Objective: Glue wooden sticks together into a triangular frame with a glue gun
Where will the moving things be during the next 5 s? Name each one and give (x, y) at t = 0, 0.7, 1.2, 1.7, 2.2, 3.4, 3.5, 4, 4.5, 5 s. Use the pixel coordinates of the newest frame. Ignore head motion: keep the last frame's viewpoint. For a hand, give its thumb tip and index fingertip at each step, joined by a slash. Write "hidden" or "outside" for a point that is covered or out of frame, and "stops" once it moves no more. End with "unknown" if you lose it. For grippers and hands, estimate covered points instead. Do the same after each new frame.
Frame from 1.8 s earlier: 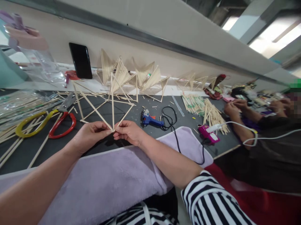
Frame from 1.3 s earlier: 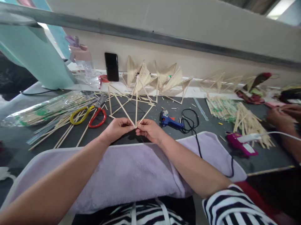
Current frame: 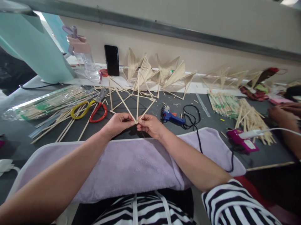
left hand: (138, 123)/(135, 123) (138, 123)/(135, 123) (138, 122)/(135, 123) (138, 122)/(136, 123) (138, 122)/(136, 123) (139, 123)/(136, 124) (138, 123)/(136, 123) (137, 122)/(136, 123) (129, 119)/(129, 112) (126, 118)/(127, 122)

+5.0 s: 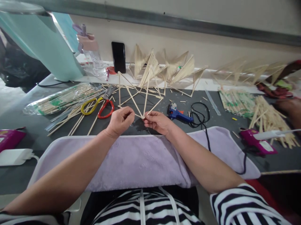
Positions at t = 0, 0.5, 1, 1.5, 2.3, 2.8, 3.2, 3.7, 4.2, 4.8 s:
left hand: (132, 114)/(134, 118) (137, 115)/(136, 119) (132, 116)/(136, 118) (137, 122)/(136, 121) (139, 121)/(137, 121) (139, 121)/(138, 120) (137, 119)/(137, 120) (139, 122)/(137, 121) (139, 122)/(138, 121) (134, 122)/(132, 120)
right hand: (143, 115)/(145, 115) (141, 118)/(142, 121) (152, 112)/(150, 113) (143, 120)/(140, 118) (142, 120)/(139, 120) (142, 119)/(138, 120) (152, 113)/(147, 112) (147, 118)/(142, 118) (146, 119)/(141, 119) (171, 104)/(166, 100)

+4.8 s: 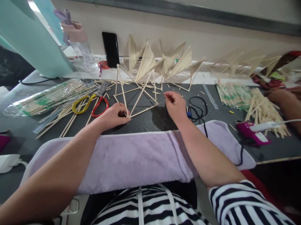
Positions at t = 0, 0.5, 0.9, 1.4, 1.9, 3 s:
wooden stick frame: (135, 94) (134, 93) (133, 97) (132, 98) (131, 98) (139, 98)
left hand: (130, 119)/(129, 118) (121, 115)/(123, 107) (112, 107)/(112, 101) (133, 118)/(137, 115) (131, 117)/(133, 118) (151, 78)/(152, 81)
right hand: (169, 99)/(163, 95) (159, 105)/(153, 102) (153, 110)/(148, 106) (154, 110)/(148, 110) (153, 107)/(154, 104) (160, 94)/(161, 105)

